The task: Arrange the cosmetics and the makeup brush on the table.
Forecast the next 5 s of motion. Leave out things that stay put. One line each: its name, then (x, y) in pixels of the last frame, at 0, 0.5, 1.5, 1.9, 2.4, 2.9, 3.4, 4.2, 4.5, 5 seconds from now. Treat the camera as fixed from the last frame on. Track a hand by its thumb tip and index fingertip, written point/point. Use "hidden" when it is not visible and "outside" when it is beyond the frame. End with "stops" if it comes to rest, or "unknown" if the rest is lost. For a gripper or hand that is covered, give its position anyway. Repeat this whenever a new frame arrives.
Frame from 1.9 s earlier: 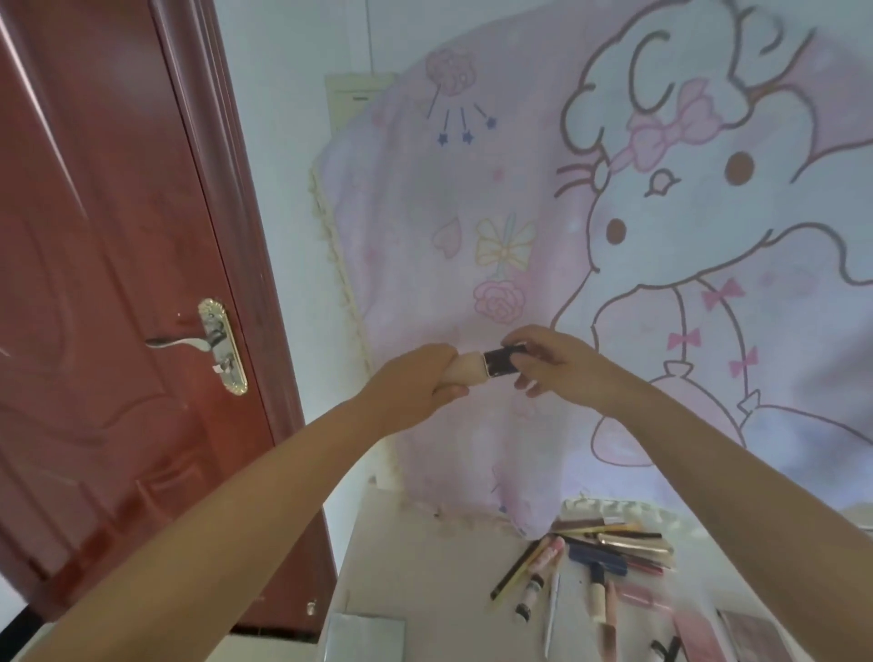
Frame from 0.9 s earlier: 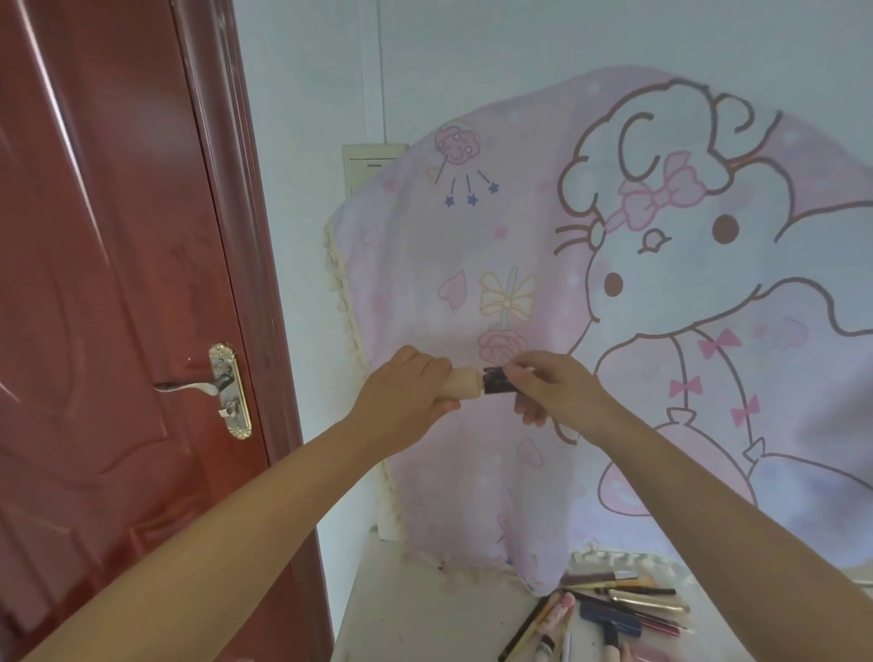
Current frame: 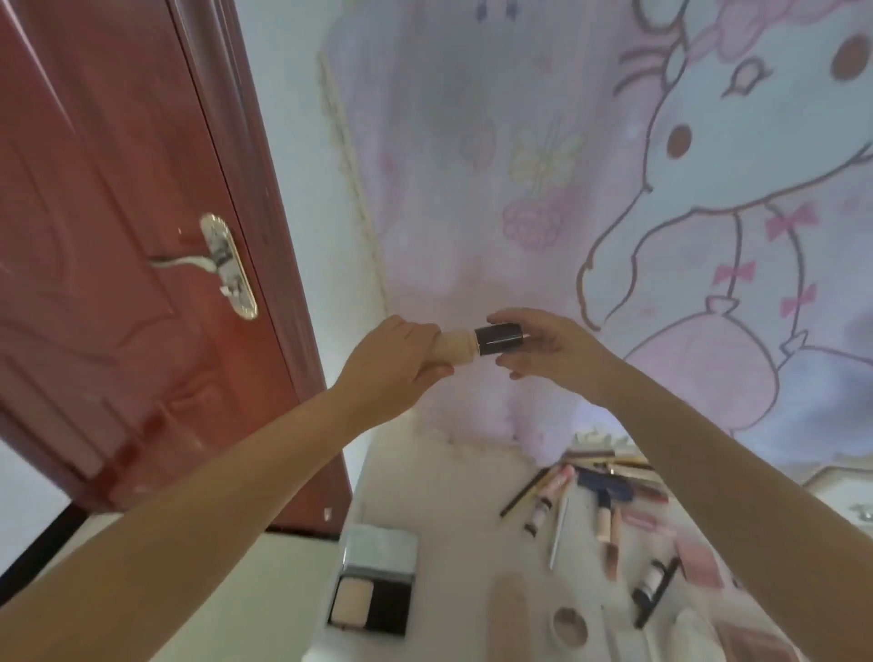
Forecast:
foundation bottle with black cap: (473, 344) (466, 554) (458, 587) stops
flat peach cosmetic bottle: (509, 617) (509, 617) (509, 617) (515, 646) (565, 583) (714, 433) (775, 360) (633, 474) (540, 606) (507, 654)
left hand: (453, 355)/(436, 334) (455, 582)/(445, 566) (443, 609)/(450, 572) (408, 610)/(414, 574) (549, 610)/(514, 578) (661, 428)/(634, 397) (671, 346)/(643, 350) (581, 438)/(567, 458) (530, 590)/(525, 616) (501, 657)/(492, 660)
right hand: (499, 361)/(487, 321) (495, 534)/(484, 517) (512, 572)/(501, 570) (490, 593)/(502, 573) (542, 541)/(549, 553) (674, 381)/(661, 405) (747, 276)/(712, 336) (622, 424)/(604, 403) (544, 549)/(538, 542) (508, 594)/(497, 589)

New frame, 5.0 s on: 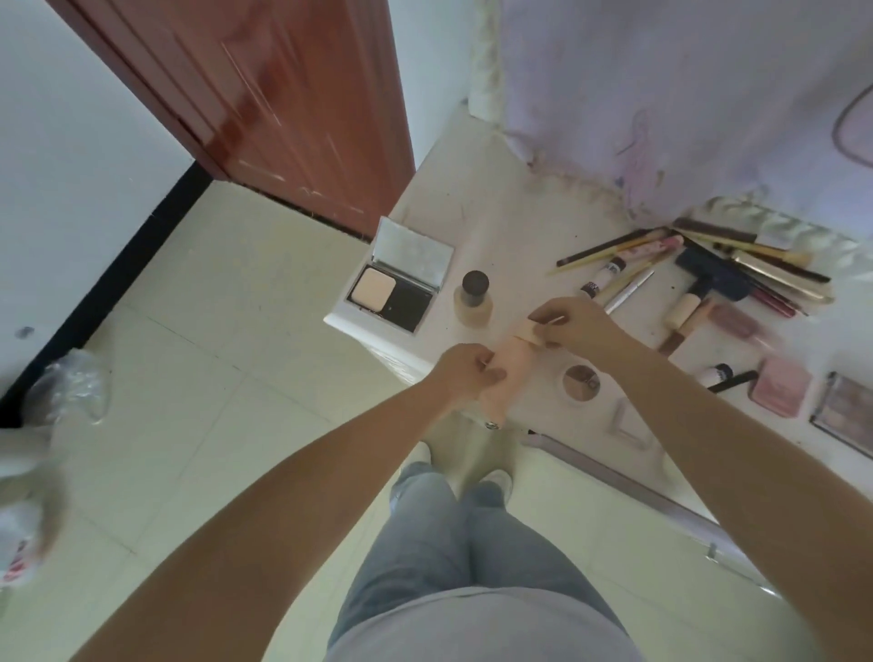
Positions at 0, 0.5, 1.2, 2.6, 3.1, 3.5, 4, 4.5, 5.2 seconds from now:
flat peach cosmetic bottle: (507, 373) (510, 363) (536, 342) (607, 387) stops
round three-shade concealer pot: (580, 382) (580, 382) (600, 374) (834, 169) (861, 192) (781, 199) (682, 279) (586, 400) (580, 401)
round clear lid with lettering: hidden hidden hidden hidden hidden hidden hidden (762, 416) (632, 374)
left hand: (502, 373)/(493, 372) (503, 354)/(480, 363) (544, 355)/(536, 335) (813, 101)/(818, 101) outside/(823, 134) (778, 110)/(720, 190) (672, 208)/(690, 279) (563, 373)/(583, 396) (559, 405)/(568, 412)
right hand: (534, 330)/(526, 323) (542, 316)/(537, 308) (580, 377)/(599, 334) (859, 77)/(743, 209) (838, 109)/(755, 238) (784, 125)/(737, 226) (671, 294)/(675, 236) (633, 393)/(642, 344) (596, 378)/(592, 331)

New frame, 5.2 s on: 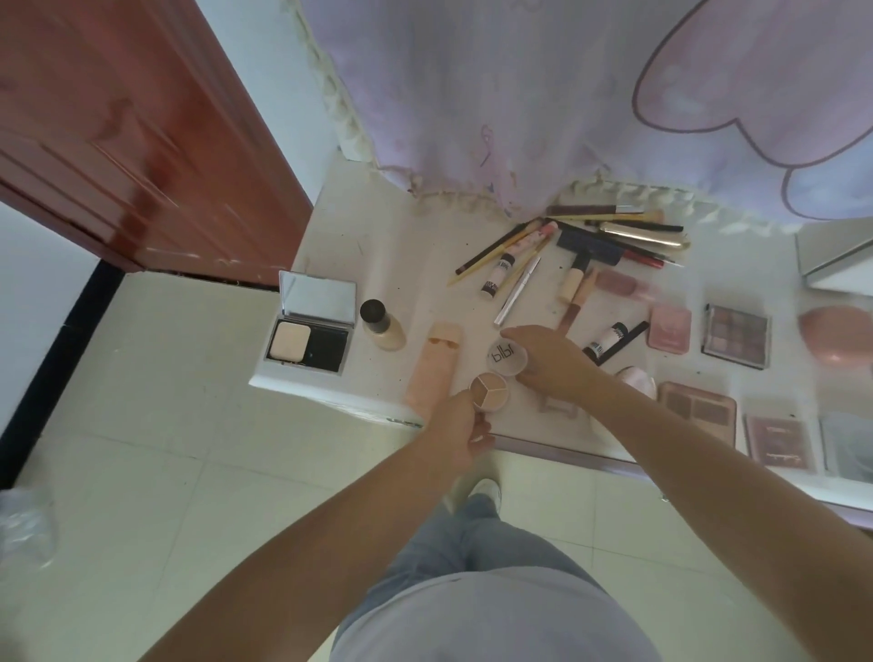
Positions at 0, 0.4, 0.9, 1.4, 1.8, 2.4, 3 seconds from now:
small clear square highlighter compact: (558, 404) (559, 396) (569, 369) (643, 202) (802, 138) (660, 213) (574, 355)
left hand: (482, 401)/(487, 404) (483, 394)/(479, 387) (543, 386)/(536, 332) (598, 223)/(594, 208) (662, 179)/(737, 84) (605, 227)/(637, 213) (538, 372)/(562, 321)
right hand: (513, 366)/(500, 325) (551, 395)/(548, 347) (561, 387)/(561, 350) (629, 248)/(616, 231) (740, 163)/(772, 146) (624, 262)/(642, 198) (597, 350)/(586, 324)

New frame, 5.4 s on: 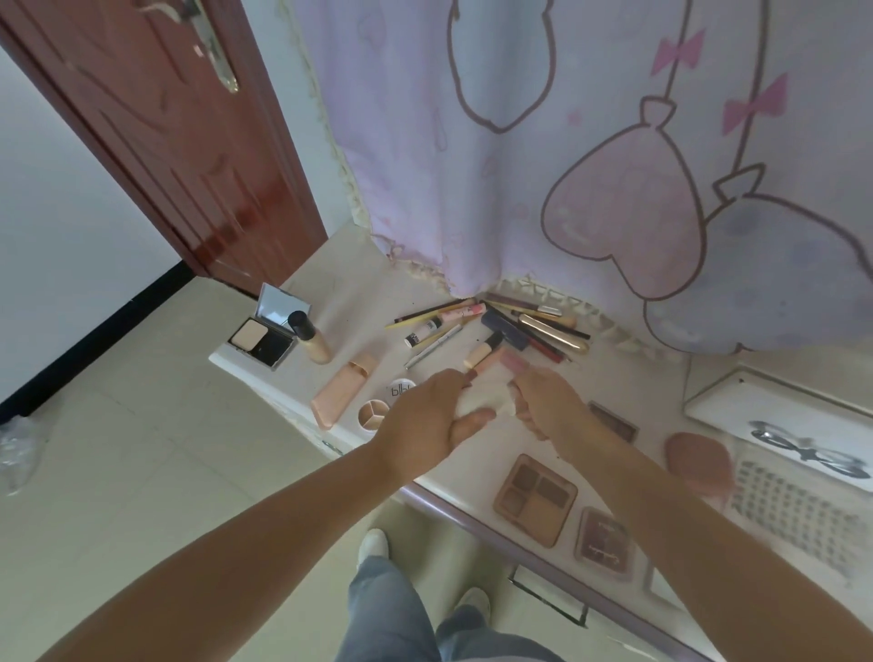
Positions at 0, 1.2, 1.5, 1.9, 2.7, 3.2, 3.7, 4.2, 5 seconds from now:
white oval cosmetic bottle: (487, 400) (460, 474) (458, 474) (470, 476) (463, 468) (471, 469) (475, 463) stops
four-shade brown contour palette: (535, 500) (535, 500) (535, 500) (535, 500) (535, 500) (525, 497) (531, 486) (555, 339) (552, 294)
left hand: (495, 387)/(472, 374) (448, 438)/(460, 462) (438, 442)/(457, 461) (463, 476)/(453, 475) (455, 467)/(432, 474) (461, 494)/(453, 457) (470, 491)/(456, 457) (506, 377)/(569, 308) (498, 322)/(551, 275)
right hand: (511, 367)/(506, 388) (501, 454)/(480, 438) (487, 438)/(491, 437) (496, 447)/(486, 437) (494, 438)/(486, 424) (514, 532)/(528, 458) (506, 524)/(532, 453) (537, 390)/(553, 297) (616, 214)/(590, 243)

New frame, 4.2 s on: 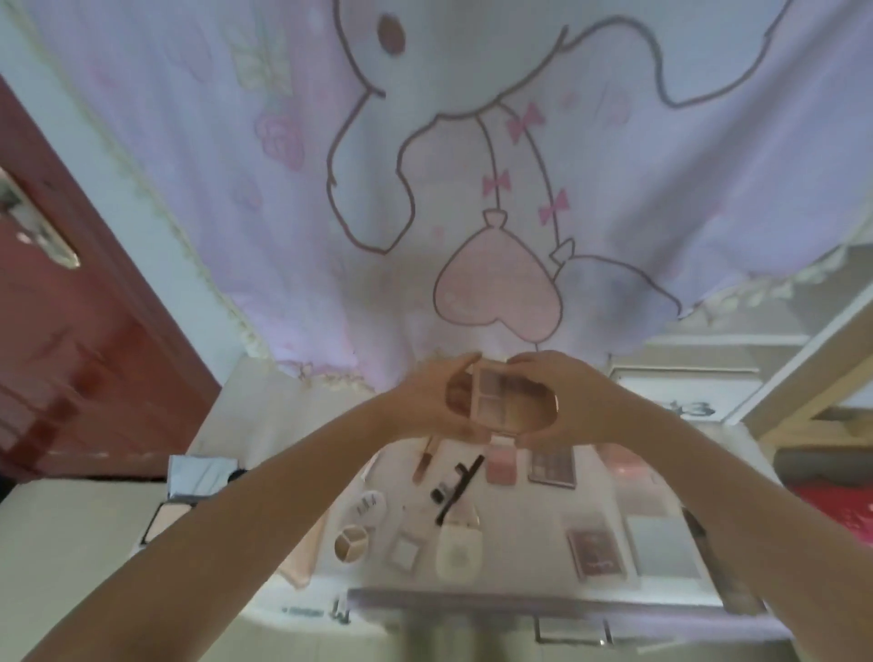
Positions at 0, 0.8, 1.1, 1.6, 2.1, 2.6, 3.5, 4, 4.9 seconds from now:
four-shade brown contour palette: (507, 399) (493, 367) (510, 431) (566, 545) (548, 554) stops
small reddish eyeshadow quad with clear lid: (596, 553) (596, 553) (596, 553) (596, 553) (596, 553) (595, 546) (649, 404) (704, 274) (750, 188)
left hand: (482, 444)/(506, 371) (459, 402)/(487, 352) (472, 457)/(490, 409) (527, 582)/(510, 548) (511, 585)/(493, 583) (517, 592)/(513, 591) (632, 427)/(626, 420) (664, 288)/(675, 264) (688, 220)/(717, 183)
right hand: (511, 444)/(489, 366) (518, 299)/(505, 321) (560, 316)/(534, 371) (555, 456)/(554, 468) (518, 462)/(513, 468) (590, 551)/(576, 516) (658, 418)/(646, 403) (684, 270)/(670, 241) (748, 194)/(675, 177)

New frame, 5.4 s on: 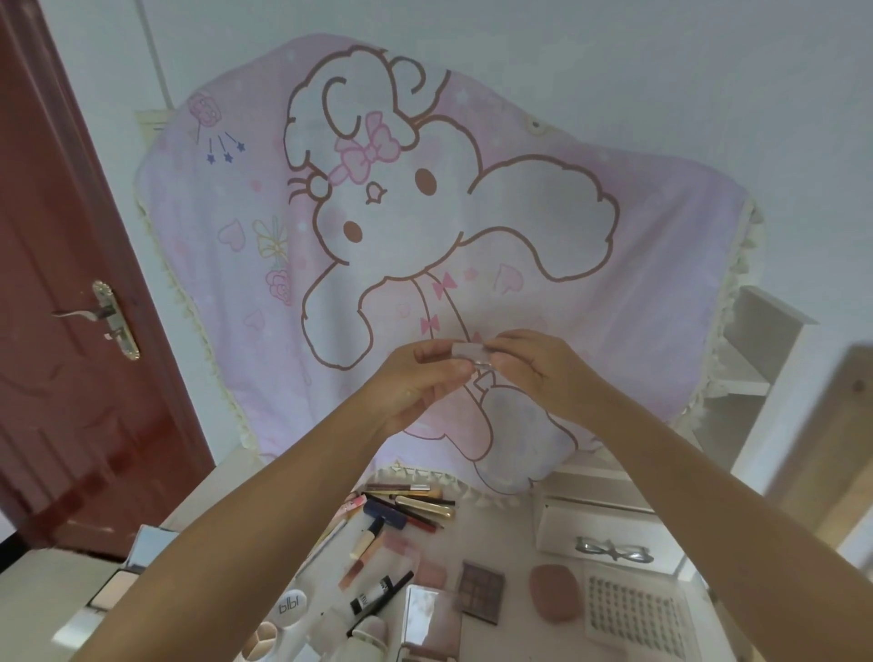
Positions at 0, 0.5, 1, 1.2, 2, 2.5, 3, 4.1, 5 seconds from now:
small reddish eyeshadow quad with clear lid: (472, 354) (475, 392) (474, 608) outside outside stops
silver square compact: outside outside outside outside outside (548, 656) (486, 505) (427, 470) (437, 456)
left hand: (467, 371)/(480, 353) (457, 409)/(470, 375) (451, 641)/(455, 599) outside outside outside/(477, 632) (476, 548)/(482, 492) (412, 476)/(405, 467) (427, 471)/(425, 454)
right hand: (486, 351)/(471, 349) (502, 331)/(481, 360) (507, 531)/(508, 568) (511, 623)/(512, 637) (536, 656)/(537, 645) outside (494, 539)/(483, 499) (455, 454)/(440, 457) (455, 448)/(457, 430)

